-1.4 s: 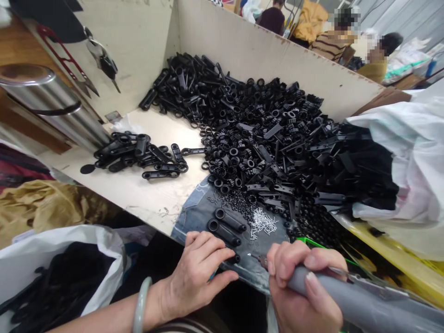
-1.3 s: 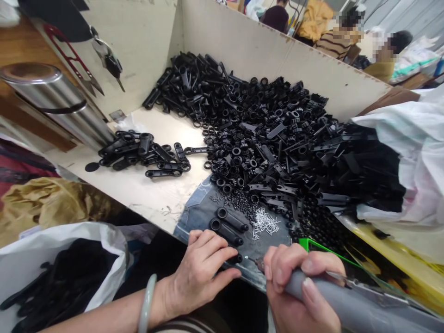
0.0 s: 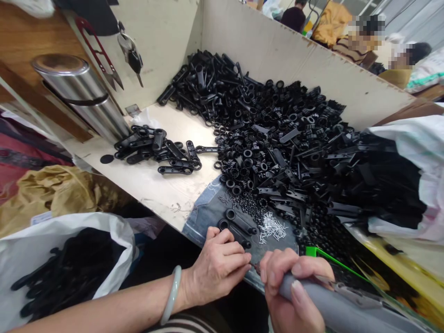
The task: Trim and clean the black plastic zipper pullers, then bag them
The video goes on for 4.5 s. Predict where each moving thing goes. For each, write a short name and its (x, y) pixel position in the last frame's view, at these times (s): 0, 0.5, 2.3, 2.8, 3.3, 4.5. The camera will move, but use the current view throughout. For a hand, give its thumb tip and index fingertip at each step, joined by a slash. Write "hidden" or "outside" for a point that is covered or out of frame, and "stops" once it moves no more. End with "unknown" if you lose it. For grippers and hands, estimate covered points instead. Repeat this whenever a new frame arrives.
assembled black plastic puller: (235, 234) (235, 234) hidden (111, 249) hidden hidden
assembled black plastic puller: (241, 221) (241, 221) hidden (122, 238) hidden hidden
bunch of black plastic puller halves: (157, 150) (157, 150) (157, 150) (157, 150) (156, 155) (180, 175)
left hand: (250, 263)/(251, 263) (250, 263)/(248, 261) (237, 268)/(235, 246) (104, 257)/(119, 235) (57, 248)/(49, 225) (127, 146)/(129, 141)

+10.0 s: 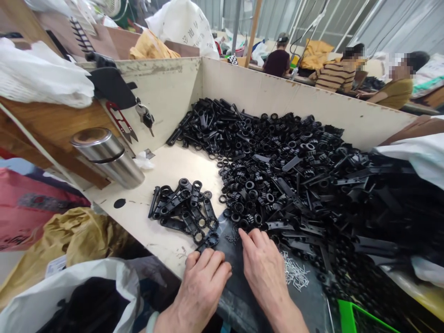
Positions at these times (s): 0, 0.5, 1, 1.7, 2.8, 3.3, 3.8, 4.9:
tiny dark metal spring: hidden hidden (240, 283) (233, 297) (236, 284) (237, 288) (238, 298) (240, 284)
left hand: (228, 267)/(230, 272) (227, 271)/(229, 276) (232, 281)/(241, 285) (225, 295)/(230, 308) (232, 282)/(235, 295) (236, 289)/(237, 304) (239, 301)/(240, 311) (235, 282)/(235, 286)
right hand: (248, 244)/(239, 232) (251, 264)/(241, 248) (243, 283)/(240, 295) (238, 301)/(233, 310) (241, 285)/(238, 283) (242, 291)/(239, 288) (241, 304)/(238, 304) (245, 294)/(242, 286)

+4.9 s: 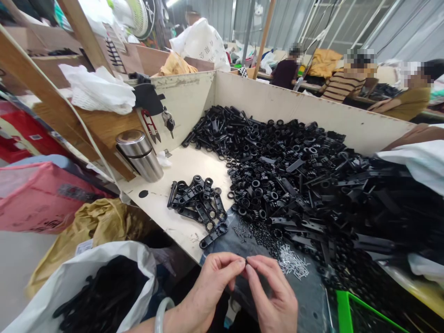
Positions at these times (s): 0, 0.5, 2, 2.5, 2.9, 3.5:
black plastic puller body with ring end: (213, 235) (213, 235) (236, 271) (235, 279) stops
left hand: (242, 259)/(242, 265) (240, 263)/(240, 263) (243, 276)/(244, 266) (242, 284)/(242, 282) (239, 284)/(239, 282) (237, 286)/(237, 283)
right hand: (250, 269)/(247, 263) (252, 270)/(250, 264) (250, 279)/(247, 276) (245, 287)/(240, 278) (243, 293)/(236, 281) (243, 292)/(238, 282)

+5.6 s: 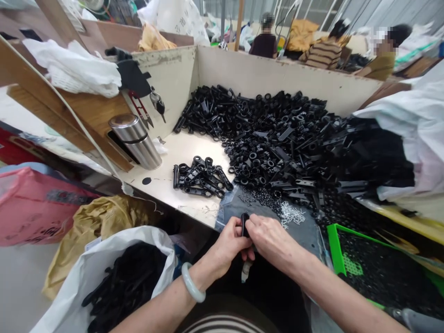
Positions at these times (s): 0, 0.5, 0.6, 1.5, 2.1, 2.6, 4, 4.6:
black plastic puller body with ring end: (245, 229) (244, 229) (243, 232) (243, 223) (245, 226) (250, 213) (252, 220) (251, 224)
flat black plastic puller cover: hidden hidden hidden (279, 185) (293, 181) (255, 210) (252, 220) (251, 224)
left hand: (258, 238)/(249, 229) (258, 238)/(253, 224) (252, 241)/(250, 225) (262, 218)/(257, 214) (256, 206)/(262, 212) (255, 205)/(258, 195) (264, 205)/(266, 210) (264, 215)/(259, 202)

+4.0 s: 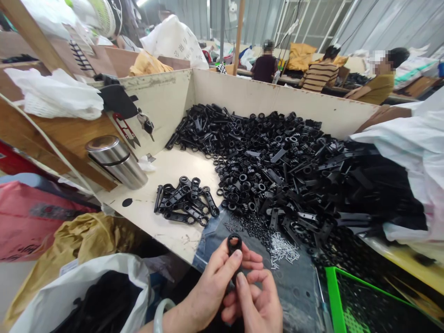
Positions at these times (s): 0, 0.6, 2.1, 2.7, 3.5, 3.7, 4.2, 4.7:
black plastic puller body with ring end: (234, 258) (232, 265) (243, 257) (255, 274) (249, 270) (249, 270) (249, 270) hidden
flat black plastic puller cover: (234, 258) (232, 265) (243, 257) (255, 274) (249, 270) (249, 270) (249, 270) hidden
tiny dark metal spring: hidden hidden hidden hidden hidden hidden (226, 241) (230, 255)
left hand: (243, 248)/(248, 252) (242, 263)/(241, 238) (234, 276)/(244, 267) (212, 262)/(218, 259) (228, 240)/(231, 245) (225, 238)/(228, 245) (227, 238)/(226, 245) (230, 254)/(228, 261)
right hand: (239, 271)/(246, 283) (251, 266)/(258, 255) (238, 263)/(235, 253) (260, 277)/(252, 260) (246, 235)/(243, 238) (239, 231)/(237, 235) (238, 235)/(238, 238) (233, 259)/(232, 257)

